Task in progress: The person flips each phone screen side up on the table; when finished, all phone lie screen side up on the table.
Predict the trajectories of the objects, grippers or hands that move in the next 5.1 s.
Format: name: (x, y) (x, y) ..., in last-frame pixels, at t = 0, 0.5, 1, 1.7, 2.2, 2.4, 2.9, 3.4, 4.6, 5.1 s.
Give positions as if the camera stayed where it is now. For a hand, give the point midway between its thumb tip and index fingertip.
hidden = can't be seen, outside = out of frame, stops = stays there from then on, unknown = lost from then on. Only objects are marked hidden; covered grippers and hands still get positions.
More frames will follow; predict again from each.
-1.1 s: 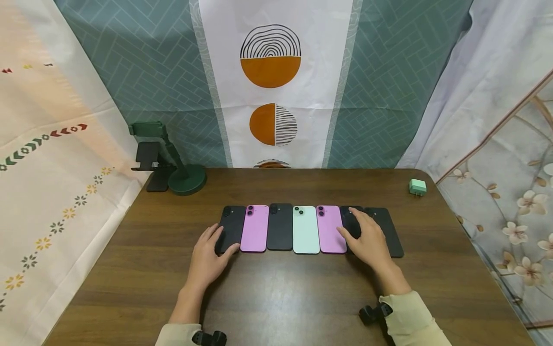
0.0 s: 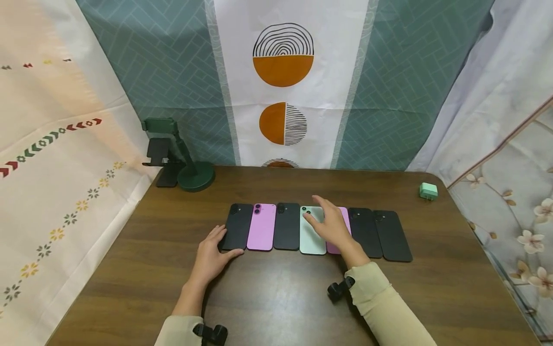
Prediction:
left hand: (232, 240) (231, 239) (233, 240) (234, 239) (234, 239) (234, 239) (235, 238) (234, 234) (233, 230) (226, 228)
right hand: (306, 206) (291, 203) (275, 203) (250, 211) (245, 211) (246, 208) (244, 208) (242, 207) stops

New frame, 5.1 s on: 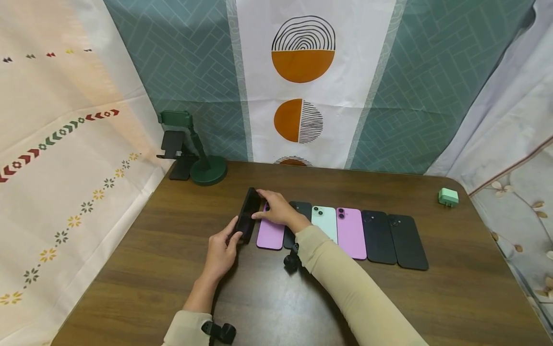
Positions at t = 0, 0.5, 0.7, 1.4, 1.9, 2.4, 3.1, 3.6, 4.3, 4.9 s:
left hand: (237, 225) (234, 228) (234, 228) (234, 232) (234, 231) (239, 228) (260, 234) (274, 241) stops
right hand: (251, 203) (251, 203) (250, 204) (250, 204) (252, 204) (262, 200) (279, 201) (282, 205) stops

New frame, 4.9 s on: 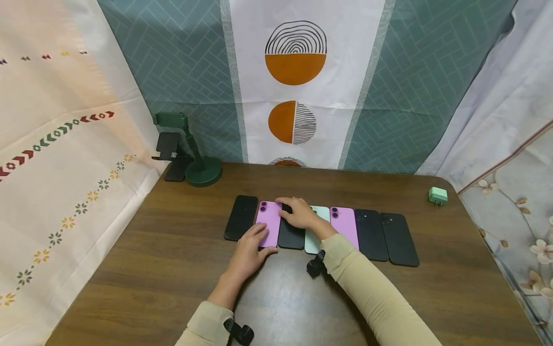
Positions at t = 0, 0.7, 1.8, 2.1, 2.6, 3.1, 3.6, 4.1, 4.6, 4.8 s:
left hand: (271, 240) (270, 236) (267, 229) (267, 227) (260, 227) (256, 229) (257, 232) (258, 234) (260, 235) (263, 232)

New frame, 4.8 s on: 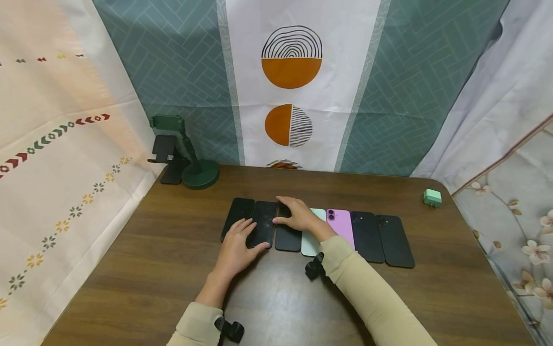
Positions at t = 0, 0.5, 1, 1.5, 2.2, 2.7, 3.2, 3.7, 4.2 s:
left hand: (260, 235) (272, 235) (285, 238) (293, 243) (294, 242) (294, 240) (295, 238) (292, 235) (291, 232)
right hand: (272, 209) (290, 207) (298, 210) (295, 211) (297, 209) (298, 210) (297, 209) (293, 208) (290, 211)

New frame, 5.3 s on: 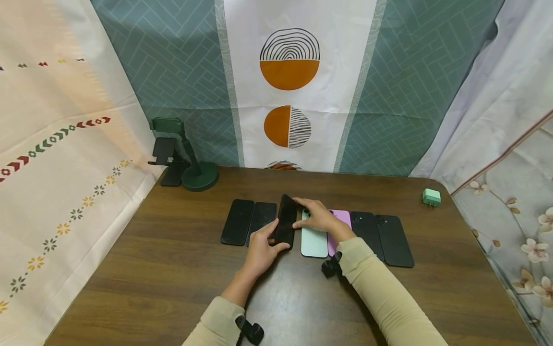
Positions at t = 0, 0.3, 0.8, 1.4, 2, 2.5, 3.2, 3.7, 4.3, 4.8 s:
left hand: (281, 232) (279, 234) (281, 242) (286, 241) (303, 242) (313, 244) (319, 247) (320, 247) (320, 244) (319, 241)
right hand: (290, 212) (290, 212) (292, 215) (298, 210) (317, 211) (321, 214) (319, 216) (321, 215) stops

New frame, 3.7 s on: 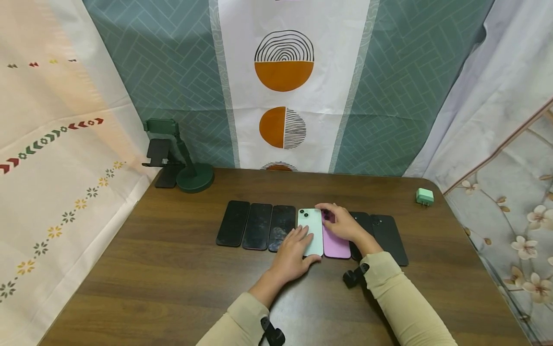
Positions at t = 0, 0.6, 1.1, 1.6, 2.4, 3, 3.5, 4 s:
left hand: (315, 247) (316, 244) (315, 241) (314, 237) (313, 236) (309, 235) (306, 238) (304, 243)

